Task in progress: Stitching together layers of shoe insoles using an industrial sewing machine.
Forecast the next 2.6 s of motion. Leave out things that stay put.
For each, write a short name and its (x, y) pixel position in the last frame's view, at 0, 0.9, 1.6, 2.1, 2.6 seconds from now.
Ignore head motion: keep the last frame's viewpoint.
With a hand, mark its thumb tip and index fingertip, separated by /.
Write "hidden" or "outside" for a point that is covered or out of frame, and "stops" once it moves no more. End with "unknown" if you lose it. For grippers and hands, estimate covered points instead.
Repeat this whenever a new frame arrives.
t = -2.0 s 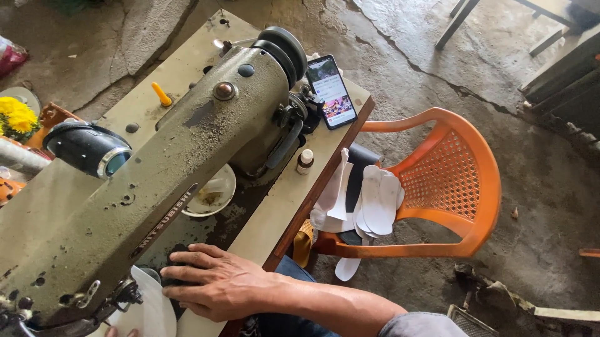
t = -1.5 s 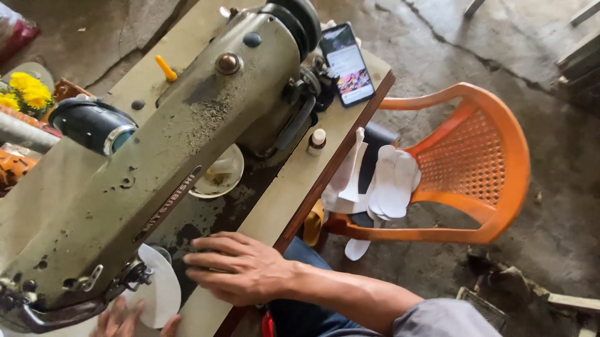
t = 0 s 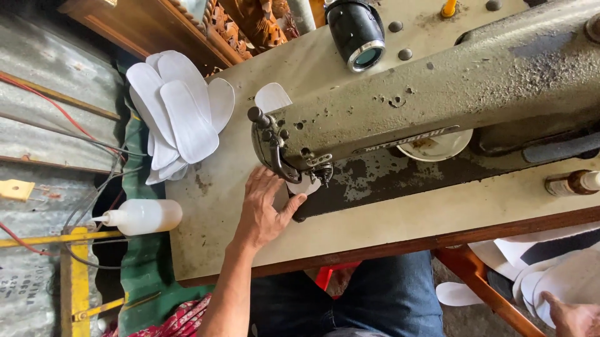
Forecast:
white fabric insole: (286, 136) (276, 116) (254, 110) stops
white fabric insole: (574, 279) (586, 277) (360, 268) (325, 245) (316, 234)
left hand: (304, 196)/(290, 181) (292, 178)/(285, 156) (285, 209)/(264, 177) (290, 228)/(295, 207) (271, 180)/(261, 153)
right hand: (540, 291)/(594, 311) (590, 295)/(594, 312) (371, 288)/(363, 266) (329, 253)/(320, 231) (321, 245)/(314, 223)

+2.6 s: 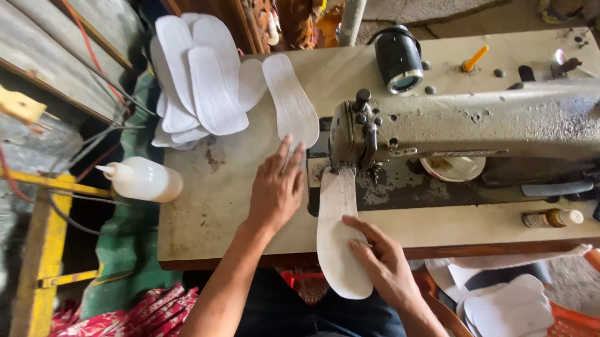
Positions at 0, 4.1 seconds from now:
white fabric insole: (339, 232) (333, 197)
left hand: (300, 173)/(301, 144) (319, 223)/(310, 190)
right hand: (354, 242)/(343, 221) (381, 214)/(376, 199)

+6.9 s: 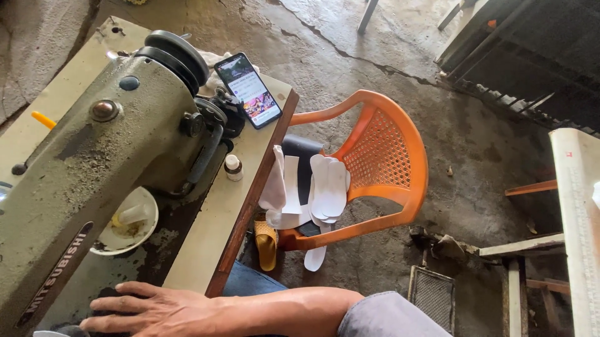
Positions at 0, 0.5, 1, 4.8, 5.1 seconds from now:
white fabric insole: hidden hidden hidden (55, 336) outside
right hand: outside/(87, 332) outside/(88, 331) outside outside outside

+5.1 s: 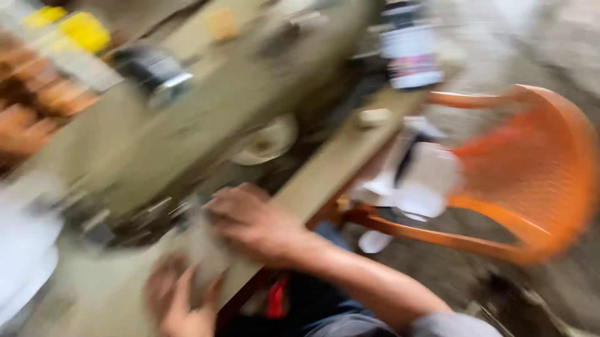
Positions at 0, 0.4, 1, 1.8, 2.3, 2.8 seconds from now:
white fabric insole: (206, 245) (194, 246) (192, 236) (183, 203) (174, 206) (121, 204)
left hand: (219, 272)/(196, 268) (214, 273)/(189, 260) (223, 247)/(203, 235) unknown
right hand: (223, 239)/(214, 228) (221, 237)/(207, 227) (225, 239)/(208, 228) (225, 246)/(206, 225) (227, 244)/(206, 226) (214, 245)/(197, 235)

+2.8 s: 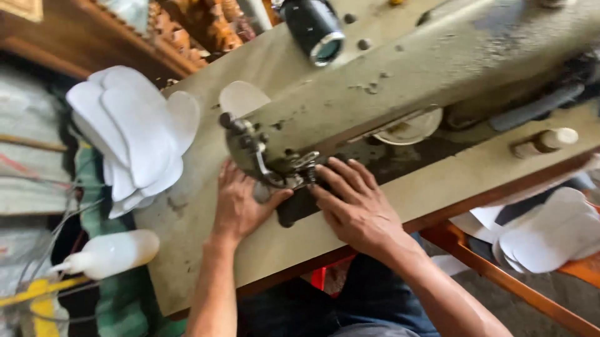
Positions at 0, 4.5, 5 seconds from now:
right hand: (320, 204)/(309, 188) (324, 207)/(319, 174) (344, 213)/(333, 180)

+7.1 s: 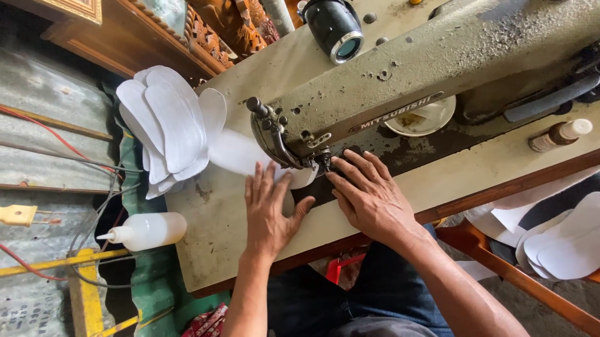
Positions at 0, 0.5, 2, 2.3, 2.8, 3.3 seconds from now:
white fabric insole: (258, 160) (284, 204) (317, 211) (317, 207) (318, 200) (317, 196)
left hand: (317, 202)/(291, 175) (324, 221)/(301, 196) (337, 254)/(324, 229) (336, 252)/(326, 229) (334, 243)/(323, 220) (327, 233)/(318, 214)

